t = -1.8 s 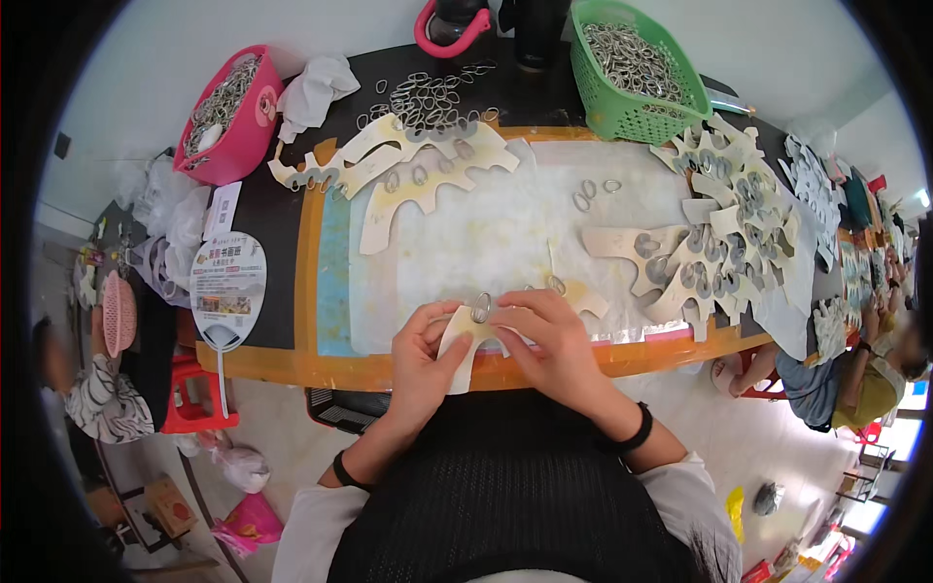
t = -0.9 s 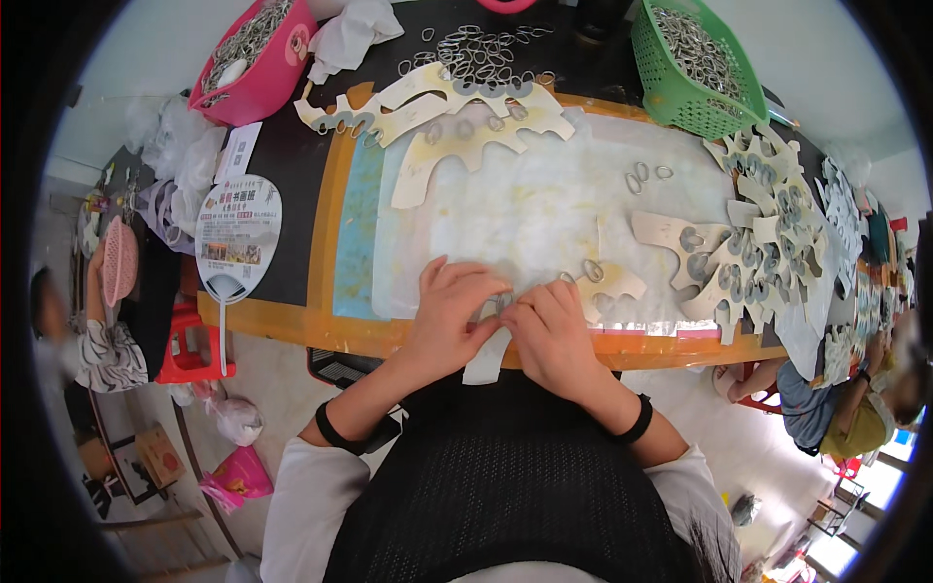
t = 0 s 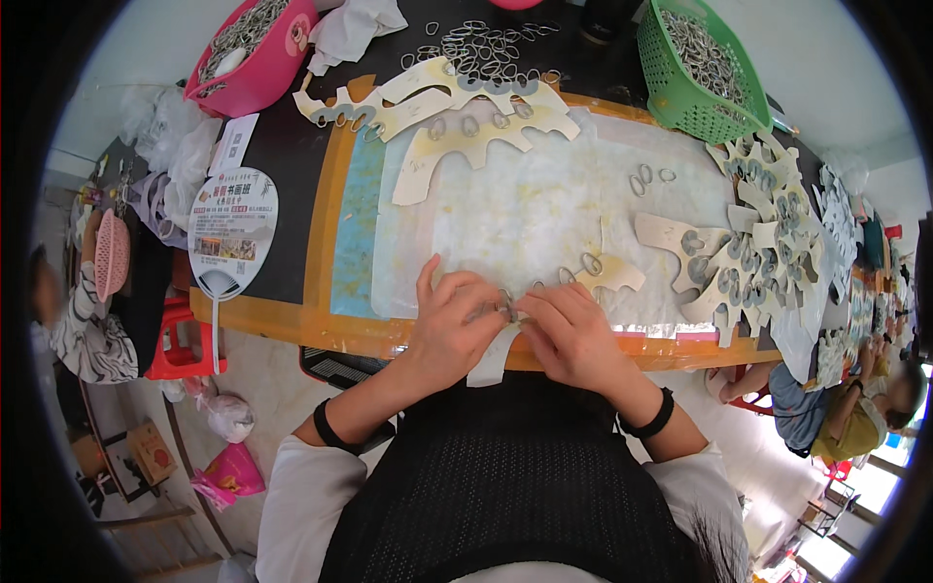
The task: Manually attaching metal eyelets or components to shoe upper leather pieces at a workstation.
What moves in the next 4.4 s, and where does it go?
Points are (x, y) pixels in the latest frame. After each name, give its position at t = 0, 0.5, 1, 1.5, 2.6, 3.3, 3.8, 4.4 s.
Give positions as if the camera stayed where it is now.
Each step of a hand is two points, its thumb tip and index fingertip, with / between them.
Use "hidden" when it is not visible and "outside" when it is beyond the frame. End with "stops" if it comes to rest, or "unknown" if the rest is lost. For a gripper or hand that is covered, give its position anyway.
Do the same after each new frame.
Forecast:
cream leather shoe upper piece with metal rings: (516, 318) (518, 317) (532, 305) (522, 304) (517, 308) (534, 318) (522, 304) (543, 265)
left hand: (502, 320)/(502, 314) (500, 318)/(503, 313) (496, 324)/(502, 319) (470, 320)/(476, 316) (471, 341)/(480, 316) (474, 347)/(493, 313) (468, 326)/(451, 277) (530, 249)/(533, 226)
right hand: (534, 328)/(525, 306) (544, 331)/(532, 311) (532, 347)/(528, 329) (521, 348)/(512, 316) (507, 348)/(512, 324) (546, 319)/(544, 293) (523, 289)/(528, 277) (559, 235)/(560, 234)

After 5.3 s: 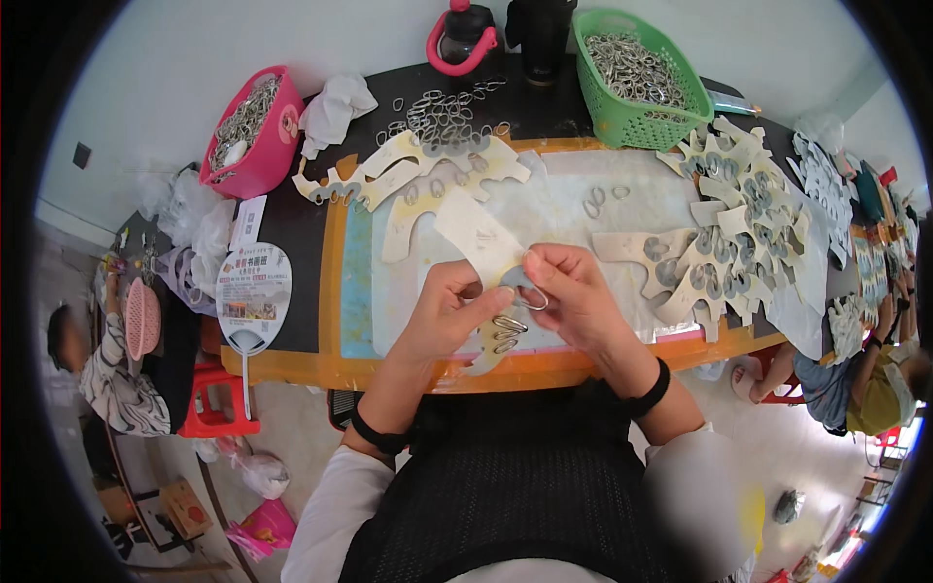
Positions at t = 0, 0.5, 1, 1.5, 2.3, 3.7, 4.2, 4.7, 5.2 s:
cream leather shoe upper piece with metal rings: (503, 284) (483, 282) (479, 280) (473, 277) (444, 294) (454, 307) (518, 339) (533, 343) (537, 345)
left hand: (507, 295)/(523, 274) (486, 255)/(495, 255) (462, 243)/(483, 248) (450, 232)/(456, 230) (411, 284)/(355, 257) (457, 322)/(426, 292) (479, 411)/(462, 396) (523, 334)/(527, 312) (522, 346)/(526, 339)

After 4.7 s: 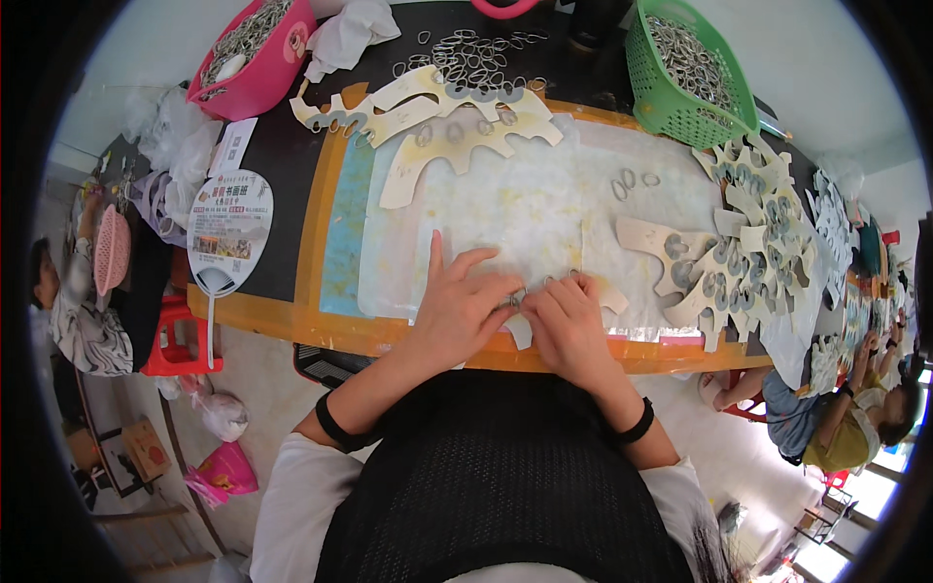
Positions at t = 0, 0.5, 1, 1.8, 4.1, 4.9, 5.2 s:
cream leather shoe upper piece with metal rings: (519, 318) (522, 320) (519, 319) (513, 320) (520, 316) (527, 251) (516, 245)
left hand: (509, 306)/(517, 284) (506, 318)/(511, 312) (505, 319)/(515, 311) (496, 318)/(505, 312) (477, 345)/(499, 322) (475, 267)/(469, 230) (520, 281)/(524, 259)
right hand: (534, 307)/(535, 303) (545, 322)/(534, 301) (548, 327)/(537, 305) (545, 329)/(534, 306) (558, 292)/(564, 266) (545, 247)/(563, 207) (538, 261)/(557, 212)

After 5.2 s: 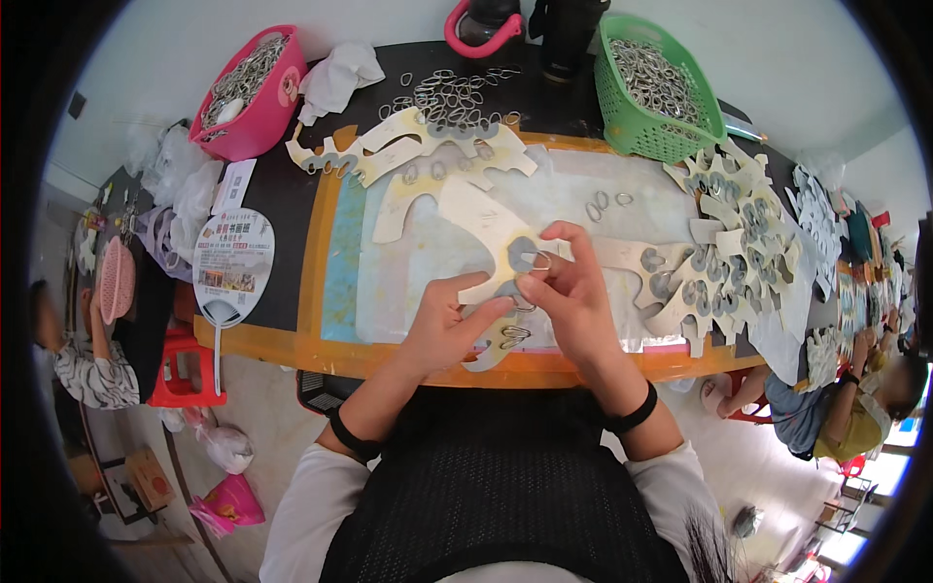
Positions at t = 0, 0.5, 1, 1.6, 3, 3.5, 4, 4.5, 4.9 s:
cream leather shoe upper piece with metal rings: (504, 270) (489, 274) (477, 270) (457, 275) (511, 331) (520, 337) (520, 340) (518, 341) (504, 336)
left hand: (510, 303)/(514, 282) (497, 293)/(508, 278) (483, 303)/(475, 303) (480, 303)/(470, 289) (516, 336)/(520, 306) (511, 333)/(512, 332) (506, 334)/(508, 331) (507, 334)/(524, 313) (506, 327)/(506, 271)
right hand: (526, 282)/(541, 235) (521, 299)/(528, 274) (513, 297)/(523, 274) (500, 305)/(502, 296) (537, 322)/(532, 317) (545, 336)/(538, 325) (548, 346)/(539, 331) (548, 347)/(536, 321) (542, 346)/(533, 329)

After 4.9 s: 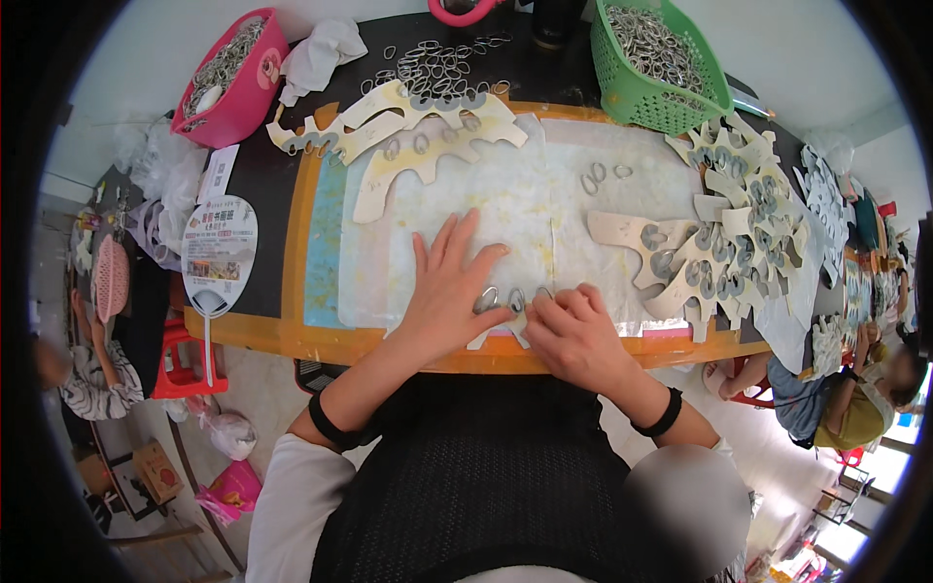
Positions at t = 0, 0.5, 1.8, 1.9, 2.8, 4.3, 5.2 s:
left hand: (507, 308)/(506, 250) (509, 316)/(526, 278) (503, 323)/(511, 316) (504, 323)/(511, 315) (499, 318)/(509, 309) (504, 326)/(514, 305) (499, 347)/(506, 326)
right hand: (544, 328)/(535, 310) (542, 328)/(532, 305) (547, 338)/(537, 315) (544, 339)/(531, 314) (530, 332)/(526, 305) (536, 328)/(530, 316) (528, 347)/(537, 334)

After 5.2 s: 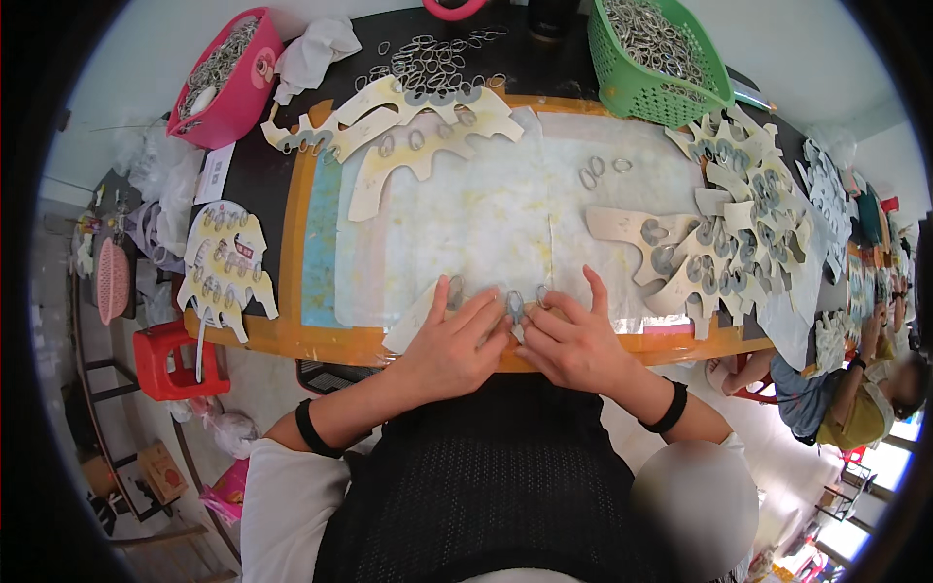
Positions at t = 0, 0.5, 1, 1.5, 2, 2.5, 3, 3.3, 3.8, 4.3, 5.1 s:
cream leather shoe upper piece with metal rings: (510, 321) (509, 313) (490, 307) (480, 309) (476, 309) (472, 304) (462, 289) (447, 274) (447, 271) (445, 269) (457, 270)
left hand: (498, 344)/(505, 323) (492, 341)/(509, 317) (471, 330)/(478, 297) (478, 334)/(475, 309) (475, 333)/(471, 314) (477, 332)/(471, 321) (448, 316)/(452, 301) (455, 328)/(441, 323) (484, 330)/(471, 325) (463, 322)/(464, 313) (469, 334)/(451, 291)
right hand: (527, 344)/(536, 331) (540, 302)/(544, 286) (541, 294)/(534, 278) (517, 316)/(514, 300) (517, 309)/(520, 302) (522, 300)/(530, 285) (534, 309)/(542, 291) (528, 326)/(534, 305) (511, 329)/(511, 309) (496, 319)/(503, 302) (491, 325)/(493, 309)

